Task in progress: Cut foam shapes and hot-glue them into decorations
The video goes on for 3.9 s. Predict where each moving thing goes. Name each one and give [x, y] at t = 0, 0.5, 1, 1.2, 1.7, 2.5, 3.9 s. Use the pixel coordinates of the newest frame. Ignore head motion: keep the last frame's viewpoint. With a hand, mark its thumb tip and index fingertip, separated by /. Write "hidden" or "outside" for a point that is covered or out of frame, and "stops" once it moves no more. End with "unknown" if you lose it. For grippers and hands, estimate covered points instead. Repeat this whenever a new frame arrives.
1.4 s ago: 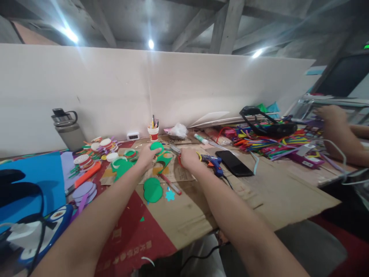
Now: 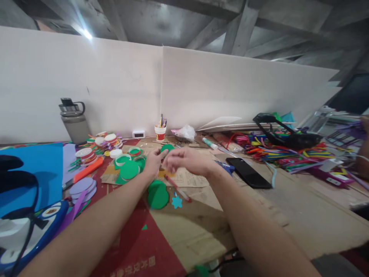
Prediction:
small green foam disc: [167, 149] [174, 159] [172, 165] stops
red ring with green foam base: hidden [169, 149] [171, 152] [173, 152] [170, 151] [168, 154] [158, 142]
left hand: [169, 149]/[168, 152] [166, 146]/[168, 147] [165, 145]/[168, 145] [170, 147]/[172, 150] [168, 146]/[170, 148] [166, 146]/[173, 150] [160, 135]/[162, 139]
right hand: [168, 162]/[167, 169] [177, 158]/[177, 158] [174, 153]/[176, 153] [177, 153]/[175, 155] [170, 152]/[168, 153] [171, 154]/[173, 156] [161, 171]/[161, 171]

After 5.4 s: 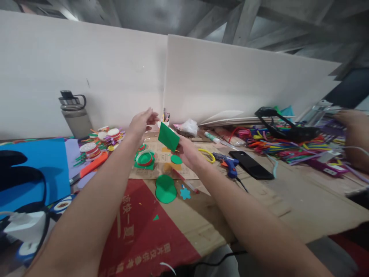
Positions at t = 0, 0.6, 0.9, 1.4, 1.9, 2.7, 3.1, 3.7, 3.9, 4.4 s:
small green foam disc: [176, 159] [176, 159] [176, 159] [176, 159] [176, 159] [177, 157] [174, 136] stops
red ring with green foam base: [152, 122] [156, 127] [161, 125] [177, 130] [180, 132] [166, 163] stops
green foam square with white ring: [168, 137] [172, 135] [173, 130] [169, 133] [159, 131] [156, 131] [167, 138] [174, 138] stops
left hand: [153, 106]/[157, 115] [168, 133]/[165, 127] [169, 129]/[164, 125] [167, 123]/[176, 123] [156, 126]/[159, 126] [153, 125]/[154, 126] [166, 131]/[167, 132] [172, 131]/[175, 131] [179, 137]/[176, 134] [177, 136]/[175, 134]
right hand: [172, 135]/[169, 137] [178, 128]/[172, 131] [175, 131]/[175, 125] [174, 134]/[181, 122] [177, 133]/[182, 126] [177, 160]/[177, 156] [181, 135]/[180, 136] [181, 136]/[184, 137] [181, 136]/[184, 138] [176, 139]/[180, 135]

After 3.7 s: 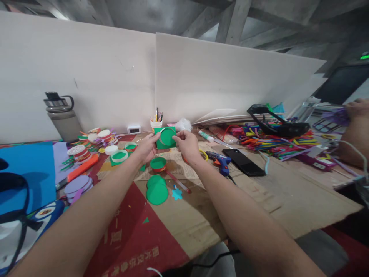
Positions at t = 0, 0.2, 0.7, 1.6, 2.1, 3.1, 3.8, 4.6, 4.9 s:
green foam square with white ring: [164, 138] [165, 138] [164, 137] [166, 138] [168, 138] [168, 133] [170, 136] [163, 133] [168, 132]
left hand: [162, 132]/[166, 131] [169, 138]/[167, 134] [167, 136]/[166, 134] [168, 136]/[167, 137] [169, 135]/[169, 137] [172, 143]/[172, 129] [178, 150]/[175, 129] [159, 124]/[169, 130] [172, 137]/[169, 127]
right hand: [173, 136]/[175, 137] [172, 136]/[175, 137] [167, 139]/[171, 135] [166, 143]/[172, 137] [170, 140]/[175, 135] [174, 127]/[169, 134] unknown

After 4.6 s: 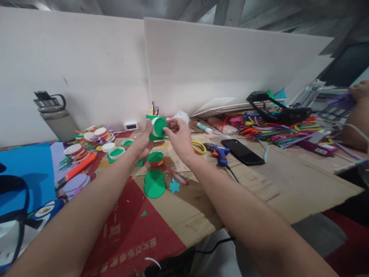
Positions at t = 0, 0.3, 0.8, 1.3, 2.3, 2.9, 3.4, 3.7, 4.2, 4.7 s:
small green foam disc: [160, 127] [160, 128] [160, 130] [160, 131] [157, 129] hidden hidden hidden [170, 130] [165, 134]
green foam square with white ring: [157, 128] [162, 126] [162, 128] [162, 131] [154, 131] [159, 126] [167, 131] [163, 129] [154, 131] [161, 136]
left hand: [152, 118]/[163, 124] [166, 130]/[163, 120] [168, 134]/[160, 121] [168, 134]/[161, 126] [143, 122]/[161, 128] [167, 134]/[160, 120] [176, 145]/[168, 124] [171, 136]/[164, 123] [142, 119]/[157, 125] [158, 124]/[166, 130]
right hand: [165, 127]/[167, 123] [161, 129]/[163, 125] [162, 131]/[165, 125] [162, 134]/[164, 128] [162, 133]/[166, 130] [174, 119]/[168, 124] unknown

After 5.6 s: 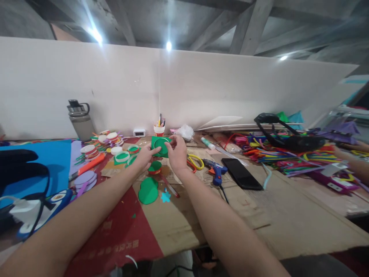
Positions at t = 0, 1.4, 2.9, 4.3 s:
small green foam disc: [162, 145] [163, 146] [154, 154] [156, 165]
green foam square with white ring: [160, 146] [143, 153] [149, 157] [132, 148]
left hand: [164, 147]/[162, 145] [145, 153]/[141, 151] [152, 153]/[151, 155] [129, 145]/[129, 146]
right hand: [168, 143]/[169, 139] [156, 149]/[162, 141] [157, 155]/[149, 146] [151, 200]/[144, 188]

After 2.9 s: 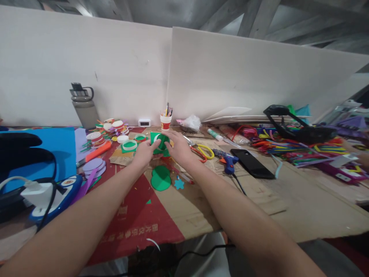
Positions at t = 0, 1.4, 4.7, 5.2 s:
small green foam disc: [163, 142] [163, 153] stops
green foam square with white ring: [159, 143] [140, 135] [146, 139] [147, 147]
left hand: [163, 138]/[161, 142] [138, 131]/[138, 132] [147, 141]/[144, 136] [150, 137]/[149, 136]
right hand: [167, 142]/[159, 133] [162, 186]/[155, 175] [92, 148]/[94, 150] [142, 129]/[137, 128]

